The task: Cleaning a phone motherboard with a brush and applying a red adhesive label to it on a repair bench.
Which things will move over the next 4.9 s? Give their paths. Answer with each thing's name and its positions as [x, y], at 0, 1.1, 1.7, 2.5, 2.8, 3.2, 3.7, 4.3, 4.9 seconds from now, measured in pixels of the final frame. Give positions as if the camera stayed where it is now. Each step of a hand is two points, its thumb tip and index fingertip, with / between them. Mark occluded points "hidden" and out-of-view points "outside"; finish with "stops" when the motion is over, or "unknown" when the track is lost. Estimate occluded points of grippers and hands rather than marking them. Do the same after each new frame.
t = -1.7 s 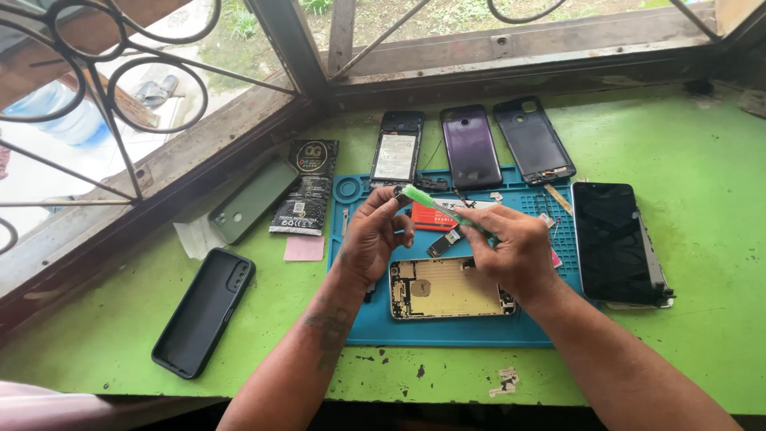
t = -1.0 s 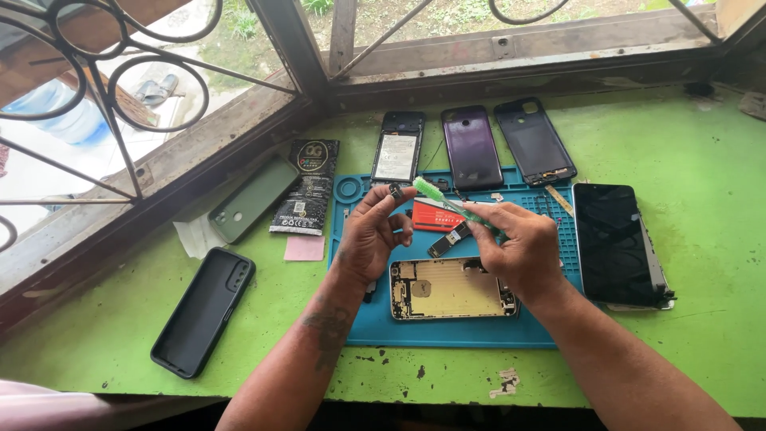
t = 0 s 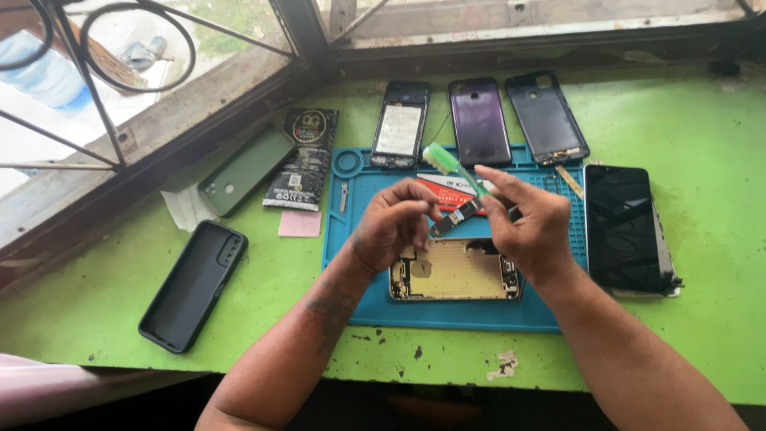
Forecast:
green toothbrush: [478, 188] [479, 184] [482, 180] [489, 192] [485, 204] [491, 211] [529, 210] [559, 238] [560, 243]
small black phone component: hidden hidden [433, 183] [441, 191] [439, 193] stops
left hand: [427, 205]/[434, 198] [427, 193]/[416, 189] [428, 184]/[428, 185] [435, 194]/[437, 189] [435, 195]/[433, 191] [435, 195]/[432, 193] [436, 196]/[433, 194] stops
right hand: [488, 193]/[477, 167] [489, 190]/[478, 167] [493, 185]/[478, 159] [491, 195]/[465, 182] [478, 212]/[466, 196] [486, 212]/[472, 204] [533, 210]/[512, 203] [564, 239]/[547, 227] [557, 237]/[551, 220]

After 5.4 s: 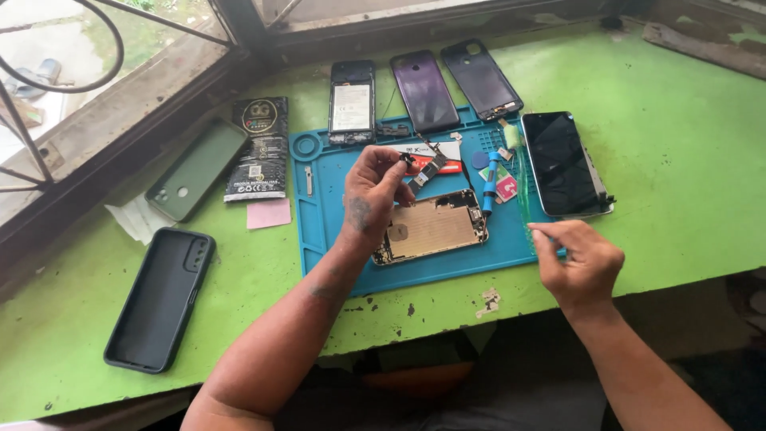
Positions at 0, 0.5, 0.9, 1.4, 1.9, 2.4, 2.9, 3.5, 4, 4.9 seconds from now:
right hand: [532, 231]/[531, 229] [515, 214]/[517, 215] [513, 219]/[514, 221] [420, 139]/[419, 129] [417, 150]/[414, 145] [418, 166]/[412, 159] [413, 164]/[411, 159] [422, 167]/[418, 170] [420, 165]/[419, 166] [418, 160]/[414, 161]

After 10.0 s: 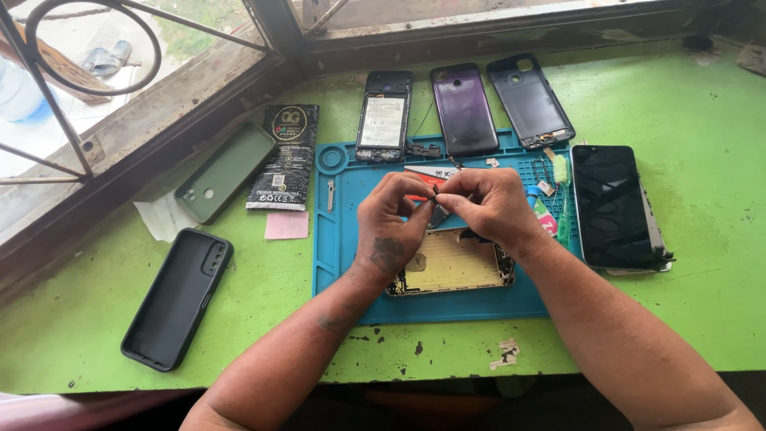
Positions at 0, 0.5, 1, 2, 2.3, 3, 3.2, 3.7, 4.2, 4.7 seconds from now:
small black phone component: [434, 192] [432, 191] [434, 192] [435, 192] [401, 171] [410, 188] hidden hidden hidden hidden
phone motherboard: [442, 213] [442, 213] [442, 213] [442, 213] [442, 213] [442, 213] [449, 205] [452, 205] [454, 199] [457, 197]
left hand: [434, 197]/[430, 196] [429, 199]/[430, 180] [431, 200]/[429, 182] [429, 199]/[427, 176] [391, 173]/[393, 162] [401, 186]/[411, 179] [402, 190]/[407, 184] [421, 195]/[414, 181] [448, 221]/[444, 203] [445, 221]/[445, 197]
right hand: [439, 195]/[431, 195] [443, 194]/[435, 195] [446, 192]/[438, 195] [440, 199]/[434, 201] [452, 186]/[444, 185] [464, 169]/[459, 172] [472, 159]/[467, 165] stops

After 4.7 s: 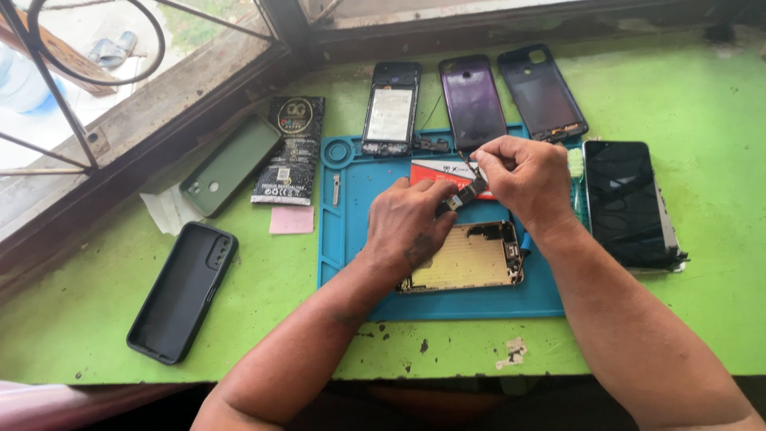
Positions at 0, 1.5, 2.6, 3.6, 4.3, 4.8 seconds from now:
phone motherboard: [467, 194] [482, 191] [461, 167] [451, 174] [422, 221] [419, 222]
left hand: [453, 217]/[453, 193] [422, 177]/[410, 150] [423, 184]/[423, 156] [402, 171]/[412, 150] [413, 170]/[418, 156] [428, 188]/[431, 185]
right hand: [484, 154]/[478, 157] [470, 172]/[472, 187] [467, 171]/[465, 171] [465, 175]/[456, 173] [433, 212]/[423, 211] [434, 212]/[422, 212]

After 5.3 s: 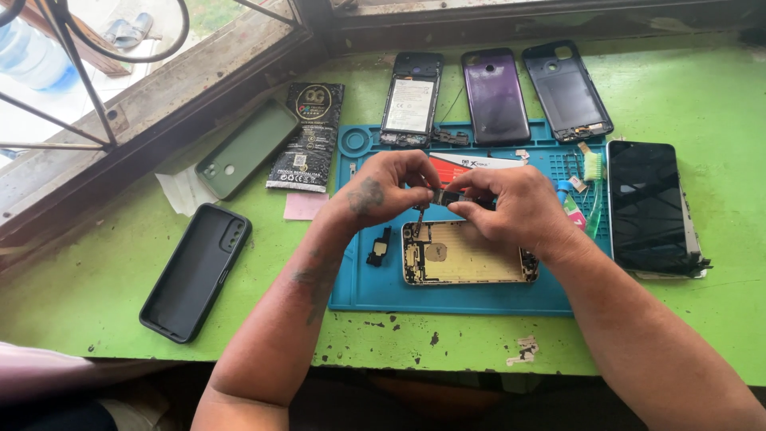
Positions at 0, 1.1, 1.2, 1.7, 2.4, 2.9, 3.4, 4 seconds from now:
phone motherboard: [452, 198] [447, 213] [445, 216] [442, 224] [444, 228] stops
left hand: [429, 196]/[441, 188] [432, 180]/[434, 173] [429, 171]/[426, 165] [431, 159]/[426, 143] [441, 165]/[431, 145] [443, 167]/[432, 146] [439, 165]/[432, 147] [443, 171]/[438, 151]
right hand: [454, 204]/[447, 184] [450, 221]/[444, 206] [448, 225]/[441, 209] [444, 230]/[441, 218] [444, 232]/[442, 221] [445, 236]/[442, 225] [448, 237]/[445, 226] [454, 240]/[455, 223]

